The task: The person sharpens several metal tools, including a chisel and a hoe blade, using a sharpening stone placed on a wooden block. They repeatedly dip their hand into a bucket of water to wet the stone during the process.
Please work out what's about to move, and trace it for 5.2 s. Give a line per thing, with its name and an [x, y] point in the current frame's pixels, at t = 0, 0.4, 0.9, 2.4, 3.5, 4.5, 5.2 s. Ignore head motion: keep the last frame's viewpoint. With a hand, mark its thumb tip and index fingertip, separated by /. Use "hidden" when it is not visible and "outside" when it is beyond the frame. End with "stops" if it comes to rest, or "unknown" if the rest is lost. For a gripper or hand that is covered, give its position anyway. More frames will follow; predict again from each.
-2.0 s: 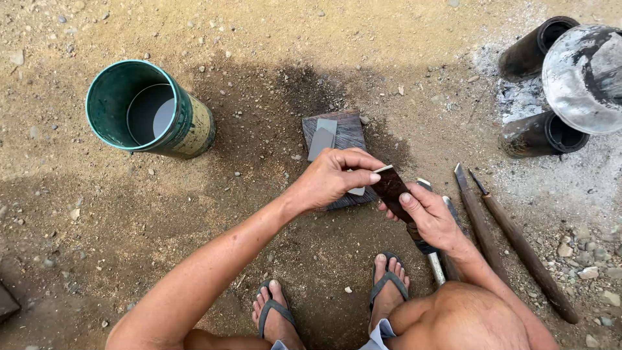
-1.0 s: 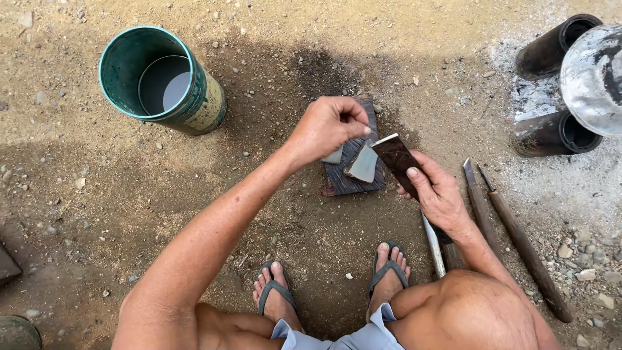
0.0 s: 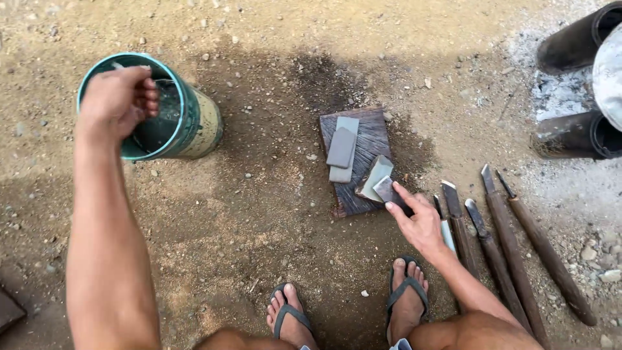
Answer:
wide chisel with black-wrapped handle: [420, 231] [416, 231] [420, 230] [424, 237] [421, 227] [427, 219] [429, 217]
left hand: [145, 73]/[148, 88] [389, 191]/[390, 181] [365, 203]/[388, 154] [380, 206]/[383, 149] [377, 200]/[375, 142] [376, 204]/[376, 149] [376, 200]/[378, 146]
right hand: [390, 207]/[398, 184] [387, 193]/[391, 171] [386, 192]/[393, 161] [396, 206]/[392, 181] [391, 204]/[389, 178] [392, 183]/[392, 158] [396, 180]/[397, 154]

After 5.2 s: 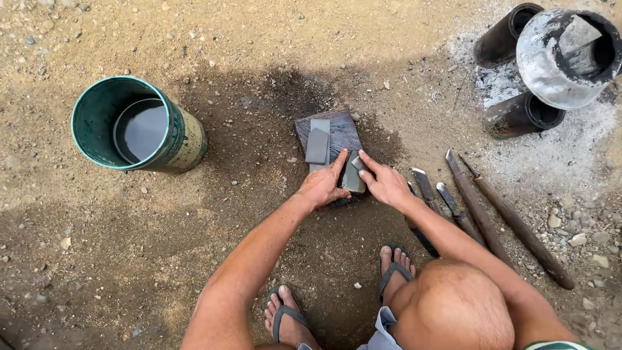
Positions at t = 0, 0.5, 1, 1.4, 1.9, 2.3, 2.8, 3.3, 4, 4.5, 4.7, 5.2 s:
wide chisel with black-wrapped handle: [395, 206] [391, 210] [394, 220] [395, 216] [399, 203] [400, 205] [397, 224] [402, 203] [402, 209] [401, 204] [402, 209] [421, 189]
right hand: [361, 176]/[360, 153] [360, 189]/[359, 167] [361, 192]/[359, 169] [360, 186]/[358, 162] [362, 171]/[362, 149] [360, 173]/[359, 152] [362, 197]/[361, 174] [363, 171]/[364, 153] [361, 179]/[361, 159] [360, 172]/[363, 154] [361, 175]/[363, 156] [381, 164]/[378, 143]

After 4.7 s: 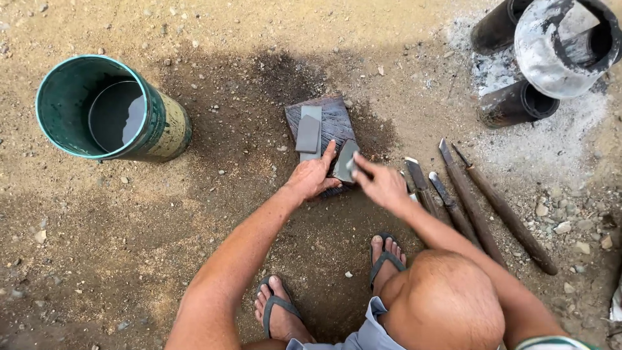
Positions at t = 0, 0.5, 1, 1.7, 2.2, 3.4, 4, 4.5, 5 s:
wide chisel with black-wrapped handle: [392, 202] [410, 181] [420, 183] [422, 175] [422, 203] [422, 176] [400, 189] [398, 197] [393, 208]
left hand: [338, 186]/[330, 141] [342, 184]/[329, 139] [340, 183]/[334, 161] stops
right hand: [350, 168]/[352, 147] [370, 155]/[367, 134] [357, 167]/[357, 146] [355, 151]/[359, 134] [354, 186]/[353, 166] [354, 155]/[359, 138] [376, 150]/[369, 146] [356, 170]/[358, 147] [352, 178]/[351, 157]

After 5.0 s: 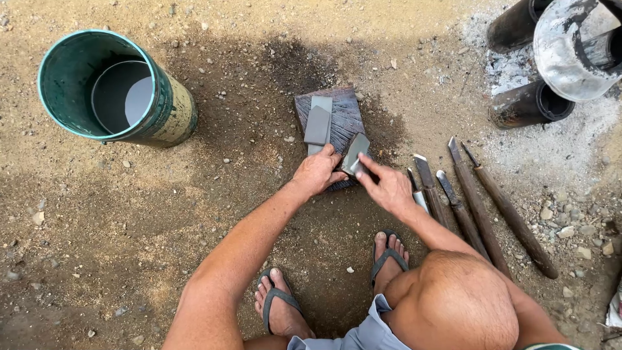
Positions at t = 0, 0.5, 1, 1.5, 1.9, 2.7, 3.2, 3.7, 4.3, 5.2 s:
wide chisel with black-wrapped handle: [397, 209] [400, 190] [392, 218] [398, 191] [402, 188] [423, 180] [429, 193] [429, 202] [431, 195] [432, 177]
right hand: [358, 176]/[358, 154] [360, 153]/[365, 135] [355, 182]/[357, 162] [360, 160]/[364, 144] [362, 150]/[370, 132] [379, 156]/[375, 136] [363, 173]/[363, 152] [363, 183]/[363, 162] [362, 176]/[364, 155] [368, 152]/[373, 136]

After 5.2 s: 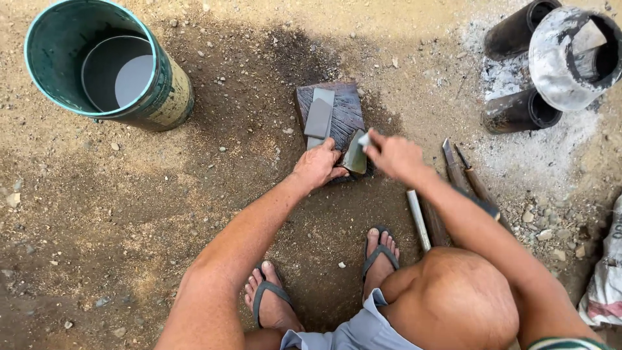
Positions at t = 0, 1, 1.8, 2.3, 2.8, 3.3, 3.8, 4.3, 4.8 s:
wide chisel with black-wrapped handle: [427, 177] [400, 192] [394, 206] [400, 192] [412, 174] [428, 178] [431, 194] [431, 189] [434, 171]
right hand: [365, 149]/[370, 133] [362, 161]/[363, 137] [357, 171]/[360, 151] [359, 165]/[363, 146] [375, 137]/[383, 113] [377, 158]/[374, 136] [362, 177]/[362, 156] [362, 167]/[364, 147] [363, 148]/[368, 129]

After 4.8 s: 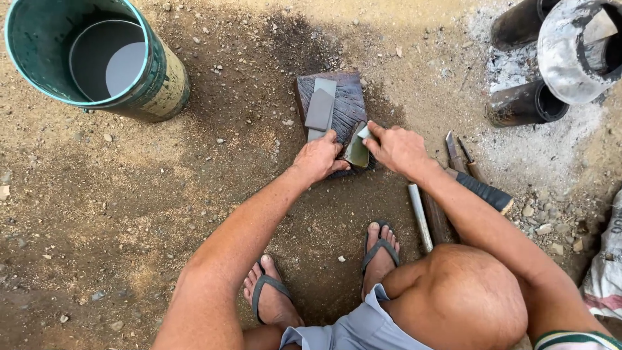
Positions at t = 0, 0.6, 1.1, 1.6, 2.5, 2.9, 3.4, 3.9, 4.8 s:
wide chisel with black-wrapped handle: [434, 168] [418, 177] [407, 184] [404, 183] [403, 193] [420, 164] [434, 170] [429, 174] [439, 154]
left hand: [347, 171]/[338, 154] [347, 171]/[337, 156] [345, 170]/[334, 153] [345, 169]/[337, 151] [344, 167]/[337, 149] [345, 169]/[335, 152] [345, 169]/[335, 151] [345, 167]/[334, 151] [334, 135]/[322, 121]
right hand: [362, 143]/[367, 124] [390, 144]/[389, 147] [363, 153]/[366, 133] [361, 146]/[365, 124] [357, 161]/[360, 143] [389, 132]/[385, 133] [365, 152]/[366, 131] [359, 153]/[363, 134] [374, 137]/[385, 89]

